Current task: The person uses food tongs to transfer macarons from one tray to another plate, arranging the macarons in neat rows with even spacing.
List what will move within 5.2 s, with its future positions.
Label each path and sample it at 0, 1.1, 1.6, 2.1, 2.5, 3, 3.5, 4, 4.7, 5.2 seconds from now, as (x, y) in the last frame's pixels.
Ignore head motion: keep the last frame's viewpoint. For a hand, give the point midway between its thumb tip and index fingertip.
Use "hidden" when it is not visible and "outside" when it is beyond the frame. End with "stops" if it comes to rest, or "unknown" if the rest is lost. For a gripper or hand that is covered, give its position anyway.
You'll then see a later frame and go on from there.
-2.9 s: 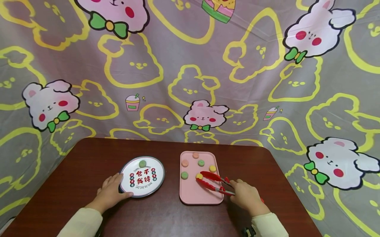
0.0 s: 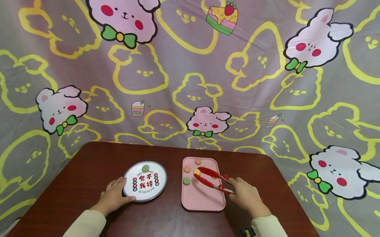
red food tongs: (222, 182) (214, 176) (210, 174) (205, 173) (201, 172) (197, 171) (194, 171) (190, 169) (185, 170) (182, 172)
yellow macaron: (197, 172) (189, 166) (184, 164) (180, 163) (176, 162) (172, 162) (169, 162) (165, 162) (161, 164) (158, 167)
right hand: (230, 189) (221, 183) (217, 180) (212, 180) (208, 178) (204, 177) (200, 177) (197, 174) (193, 178) (188, 179)

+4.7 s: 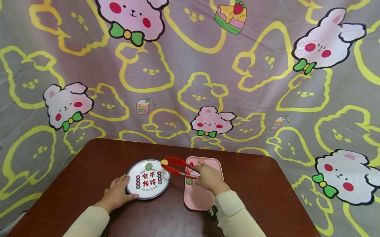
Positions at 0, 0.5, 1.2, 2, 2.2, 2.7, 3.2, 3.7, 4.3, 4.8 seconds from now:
red food tongs: (189, 169) (185, 171) (183, 171) (181, 171) (181, 171) (181, 171) (180, 171) (180, 171) (180, 171) (183, 172)
yellow macaron: (164, 163) (161, 166) (160, 167) stops
right hand: (196, 178) (192, 178) stops

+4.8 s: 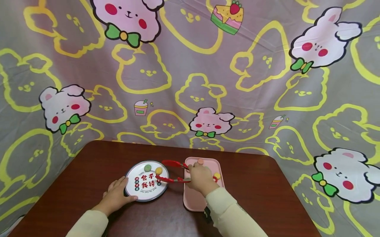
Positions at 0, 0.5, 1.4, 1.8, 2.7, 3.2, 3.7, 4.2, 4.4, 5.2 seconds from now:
red food tongs: (182, 173) (185, 173) (189, 176) (195, 177) (207, 182) (212, 185) (214, 188) stops
right hand: (189, 179) (192, 177) (199, 178) (204, 180) (215, 186) (220, 189) (221, 193) stops

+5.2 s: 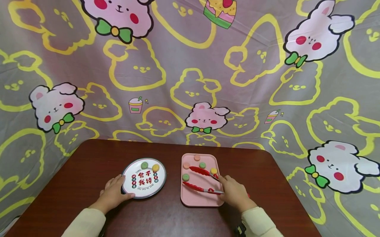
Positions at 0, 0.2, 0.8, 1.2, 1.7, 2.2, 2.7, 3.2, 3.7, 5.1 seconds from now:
red food tongs: (213, 183) (212, 183) (212, 182) (211, 182) (211, 181) (211, 181) (212, 181) (213, 181) (213, 180) (204, 176)
green macaron: (186, 177) (186, 177) (186, 177) (186, 177) (186, 176) (186, 176) (187, 176) (187, 174) (187, 172) (178, 168)
right hand: (219, 188) (218, 188) (218, 187) (217, 187) (217, 185) (217, 186) (217, 186) (219, 186) (219, 185) (211, 180)

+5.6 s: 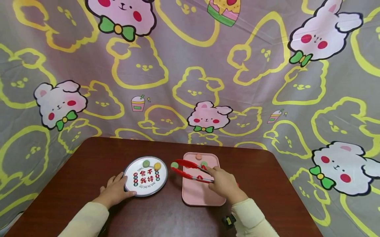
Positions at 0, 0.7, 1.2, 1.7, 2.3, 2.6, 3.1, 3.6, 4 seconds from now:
red food tongs: (201, 173) (196, 171) (192, 169) (186, 168) (182, 168) (180, 167) (176, 166) (173, 166) (170, 167)
green macaron: (175, 165) (169, 163) (165, 162) (160, 161) (155, 161) (153, 161) (150, 161) (146, 161) (143, 162)
right hand: (208, 177) (203, 175) (199, 174) (193, 173) (188, 171) (186, 172) (183, 170) (179, 170) (175, 170)

